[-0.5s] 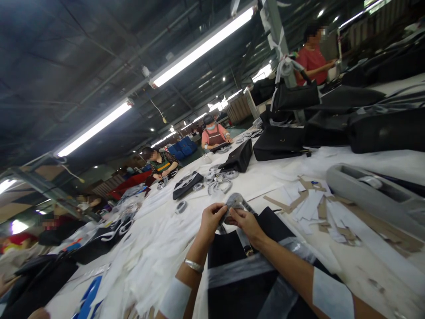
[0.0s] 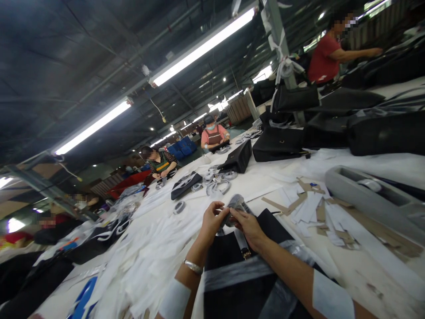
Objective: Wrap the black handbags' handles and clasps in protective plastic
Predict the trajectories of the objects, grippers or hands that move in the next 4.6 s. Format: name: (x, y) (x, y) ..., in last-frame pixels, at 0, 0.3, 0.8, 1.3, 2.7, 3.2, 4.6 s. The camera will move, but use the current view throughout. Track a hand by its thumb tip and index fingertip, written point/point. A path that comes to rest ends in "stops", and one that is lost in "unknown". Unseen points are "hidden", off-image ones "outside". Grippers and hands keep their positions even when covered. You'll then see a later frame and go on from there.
black handbag: (256, 275) (255, 273) (255, 270) (261, 271) (244, 255) stops
left hand: (230, 208)/(225, 206) (227, 211)/(226, 211) (227, 212)/(225, 208) (226, 213)/(226, 210) (227, 215)/(229, 210) (229, 217)/(223, 209) (225, 216)/(228, 215)
right hand: (230, 209)/(227, 211) (229, 210)/(225, 212) (226, 207)/(223, 216) (264, 197)/(266, 194) (228, 213)/(226, 215) stops

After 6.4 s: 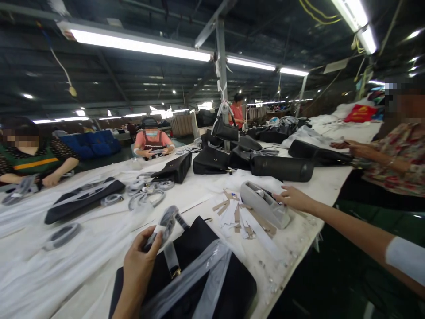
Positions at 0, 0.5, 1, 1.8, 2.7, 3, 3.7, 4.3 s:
black handbag: (189, 275) (188, 273) (189, 279) (175, 295) (173, 269) (172, 265) (180, 278) (185, 300)
plastic-wrapped bag strap: (165, 225) (164, 226) (165, 226) (167, 223) (168, 226) (172, 226) (170, 224) (160, 214)
small white paper band: (159, 231) (160, 232) (160, 231) (156, 230) (161, 231) (165, 231) (166, 225) hidden
left hand: (161, 233)/(155, 229) (161, 234)/(155, 230) (161, 233)/(155, 228) (159, 235)/(155, 227) (163, 235)/(161, 228) (166, 237)/(164, 229) (165, 236)/(161, 222) (164, 233)/(161, 219)
right hand: (272, 195)/(280, 203) (287, 192)/(282, 196) (287, 217)/(289, 219) (155, 230)/(161, 238) (163, 233)/(164, 232) (163, 238)/(161, 235) (173, 217)/(173, 231) (190, 209)/(183, 216)

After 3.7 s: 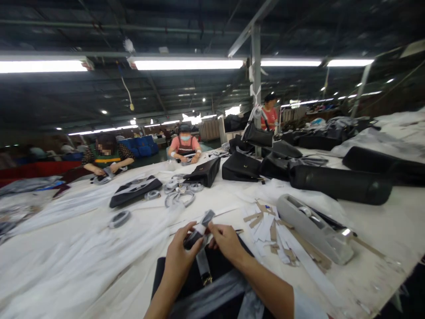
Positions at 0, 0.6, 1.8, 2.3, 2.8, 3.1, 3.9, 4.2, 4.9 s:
black handbag: (212, 288) (216, 314) (210, 295) stops
plastic-wrapped bag strap: (201, 228) (191, 216) (196, 214) stops
small hang tag with string: hidden hidden hidden hidden hidden hidden (109, 258) (166, 264) (186, 242)
left hand: (199, 239)/(195, 225) (196, 235)/(192, 220) outside outside (100, 300)/(102, 286) (110, 297)/(114, 287) (128, 217)/(131, 214) (167, 218)/(167, 221) (181, 220)/(177, 223)
right hand: (207, 223)/(205, 236) (224, 217)/(215, 222) (205, 248)/(206, 250) unknown

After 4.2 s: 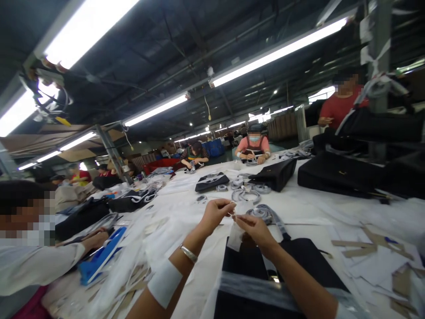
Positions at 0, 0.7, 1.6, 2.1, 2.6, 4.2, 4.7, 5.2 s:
small hang tag with string: (235, 237) (251, 229) (250, 237) (248, 231) (243, 233) hidden hidden hidden
left hand: (236, 203)/(236, 206) (247, 209)/(244, 212) (243, 215)/(239, 220) (237, 209)/(238, 207) (242, 208)/(241, 200) (244, 228)/(245, 231) (250, 232)/(253, 226) (237, 225)/(236, 228)
right hand: (235, 217)/(232, 215) (248, 213)/(244, 215) (244, 217)/(241, 218) (252, 212)/(248, 216) (249, 212)/(240, 212) (256, 224)/(255, 233) (250, 229)/(247, 234) (247, 230)/(246, 222)

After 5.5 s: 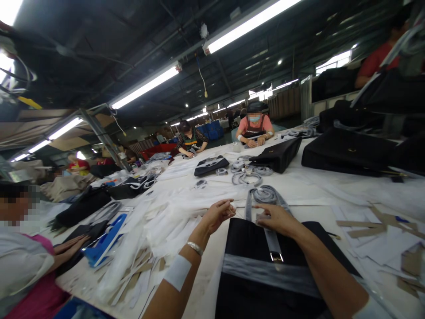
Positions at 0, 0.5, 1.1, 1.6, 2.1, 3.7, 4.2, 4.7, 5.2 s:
black handbag: (276, 270) (276, 270) (276, 270) (276, 270) (276, 270) (282, 298) (289, 289) (281, 284) (256, 262)
small hang tag with string: (258, 214) (255, 212) (247, 214) (228, 201) (217, 237) hidden hidden hidden hidden
white foam strip: hidden hidden hidden hidden (208, 303) hidden hidden (217, 274) (221, 269)
left hand: (233, 202)/(235, 200) (255, 217)/(251, 197) (245, 214)/(242, 194) (225, 200)/(219, 188) (218, 240)/(213, 230) unknown
right hand: (260, 221)/(254, 207) (248, 217)/(249, 196) (254, 202)/(254, 191) (254, 212)/(250, 211) (253, 204)/(249, 202) outside outside (308, 276)/(285, 259) (226, 233)/(223, 235)

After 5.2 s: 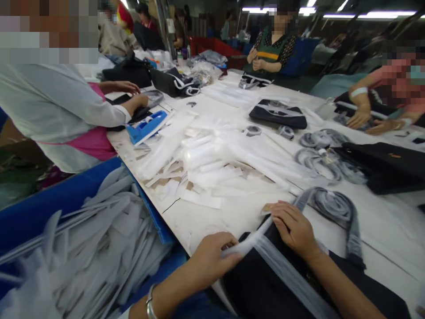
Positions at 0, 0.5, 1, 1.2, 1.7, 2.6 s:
black handbag: (302, 279) (315, 290) (311, 287) (310, 290) (309, 288) (305, 289)
white foam strip: (249, 241) (259, 240) (249, 249) (248, 249) (255, 246) (251, 241)
left hand: (239, 256)/(241, 252) (251, 252)/(253, 253) (238, 247)/(242, 240) (233, 260)/(236, 251) (246, 255)/(248, 248) (246, 260)/(247, 256)
right hand: (273, 218)/(267, 216) (276, 217)/(271, 217) (274, 224)/(271, 223) (273, 223)/(270, 224) (272, 224)/(269, 225) (263, 221)/(260, 223)

